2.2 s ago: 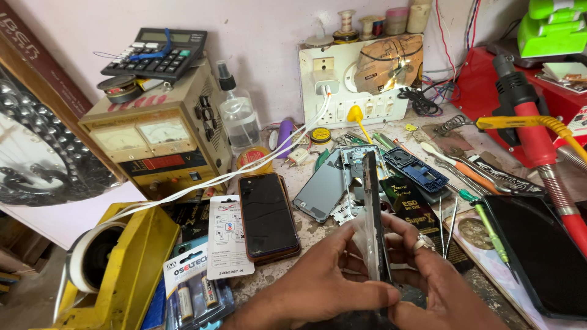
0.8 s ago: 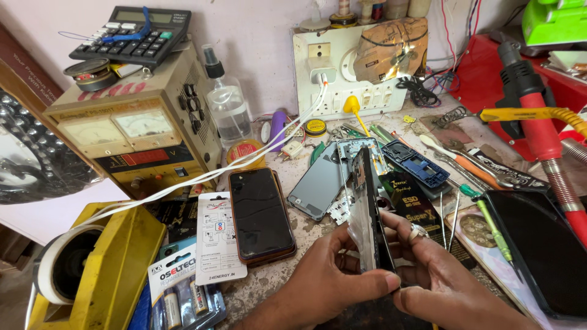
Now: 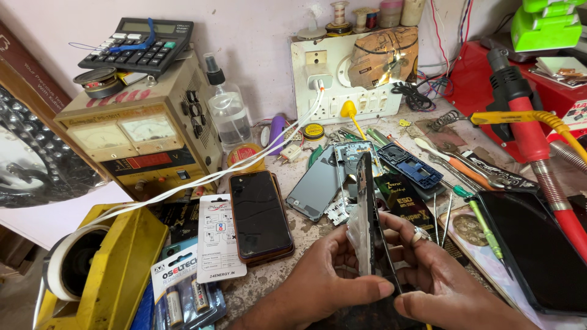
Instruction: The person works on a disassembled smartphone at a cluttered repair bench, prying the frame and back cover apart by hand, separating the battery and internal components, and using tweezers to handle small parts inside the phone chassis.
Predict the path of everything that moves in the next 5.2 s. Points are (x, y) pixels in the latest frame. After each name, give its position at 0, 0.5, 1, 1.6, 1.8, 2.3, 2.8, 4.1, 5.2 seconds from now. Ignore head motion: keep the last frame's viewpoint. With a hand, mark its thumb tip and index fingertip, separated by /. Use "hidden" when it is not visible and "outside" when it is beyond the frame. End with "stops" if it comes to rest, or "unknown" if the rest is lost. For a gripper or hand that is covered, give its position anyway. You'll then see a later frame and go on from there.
smartphone screen and frame assembly: (371, 225) (369, 221) (372, 224) (342, 213) (339, 210) (349, 217) (351, 220) (326, 203) (284, 193)
metal tweezers: (441, 220) (441, 220) (441, 220) (441, 220) (441, 220) (513, 184) (451, 188) (456, 194) (444, 233)
left hand: (386, 290)/(389, 234) (397, 287)/(393, 231) (397, 284)/(396, 233) (365, 254)/(357, 227) (359, 248)/(350, 227) (369, 255)/(362, 231) (374, 259)/(363, 230) (353, 231)/(341, 213) (299, 197)/(320, 195)
right hand: (407, 305)/(378, 226) (397, 304)/(376, 224) (409, 308)/(387, 229) (418, 268)/(408, 218) (471, 240)/(457, 219) (493, 195)/(483, 181) (411, 209)/(430, 188) (414, 213)/(425, 192) (408, 238)/(413, 219)

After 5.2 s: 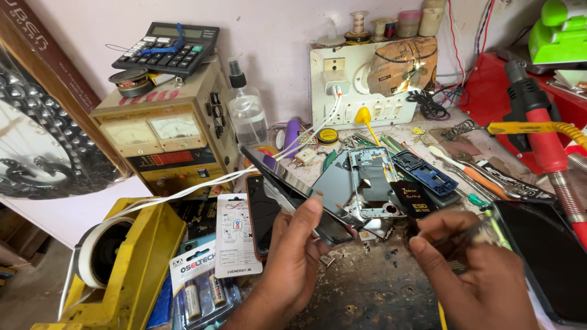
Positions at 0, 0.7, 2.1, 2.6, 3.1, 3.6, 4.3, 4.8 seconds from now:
smartphone screen and frame assembly: (298, 195) (323, 211) (348, 234) (350, 236) (352, 237) (344, 236) (355, 251) (358, 250)
left hand: (313, 199)/(333, 198) (348, 226)/(352, 221) (378, 272)/(306, 180) (380, 259)/(310, 182) (378, 263)/(310, 182) (370, 265)/(310, 182) (381, 284)/(324, 190) (390, 280)/(328, 189)
right hand: (420, 245)/(425, 227) (395, 271)/(392, 221) (391, 281)/(385, 255) (396, 279)/(393, 258) (397, 284)/(391, 254) (448, 282)/(445, 243) (470, 317)/(470, 308) (451, 291)/(478, 281)

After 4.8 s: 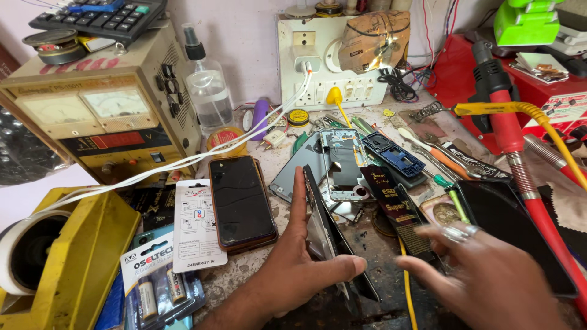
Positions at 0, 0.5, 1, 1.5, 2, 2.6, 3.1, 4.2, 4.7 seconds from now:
smartphone screen and frame assembly: (328, 234) (338, 234) (331, 232) (338, 227) (351, 236) (349, 229) (317, 213) (300, 206) (316, 220)
black ESD card with gold lettering: (399, 213) (445, 152) (439, 207) (442, 255) (447, 255) (466, 201) (526, 137) (454, 265) (468, 268)
left hand: (360, 262)/(299, 172) (368, 264)/(302, 175) (362, 269)/(292, 168) (370, 267)/(305, 170) (350, 247)/(333, 182) (376, 274)/(322, 177) (341, 254)/(274, 148) (256, 176)/(277, 148) (272, 196)/(293, 166)
right hand: (415, 267)/(440, 256) (454, 215)/(479, 208) (383, 265)/(415, 226) (362, 250)/(366, 232) (365, 243)/(370, 224) (384, 210)/(394, 192) (469, 170)/(486, 154) (366, 220)/(368, 211) (363, 223)/(365, 207)

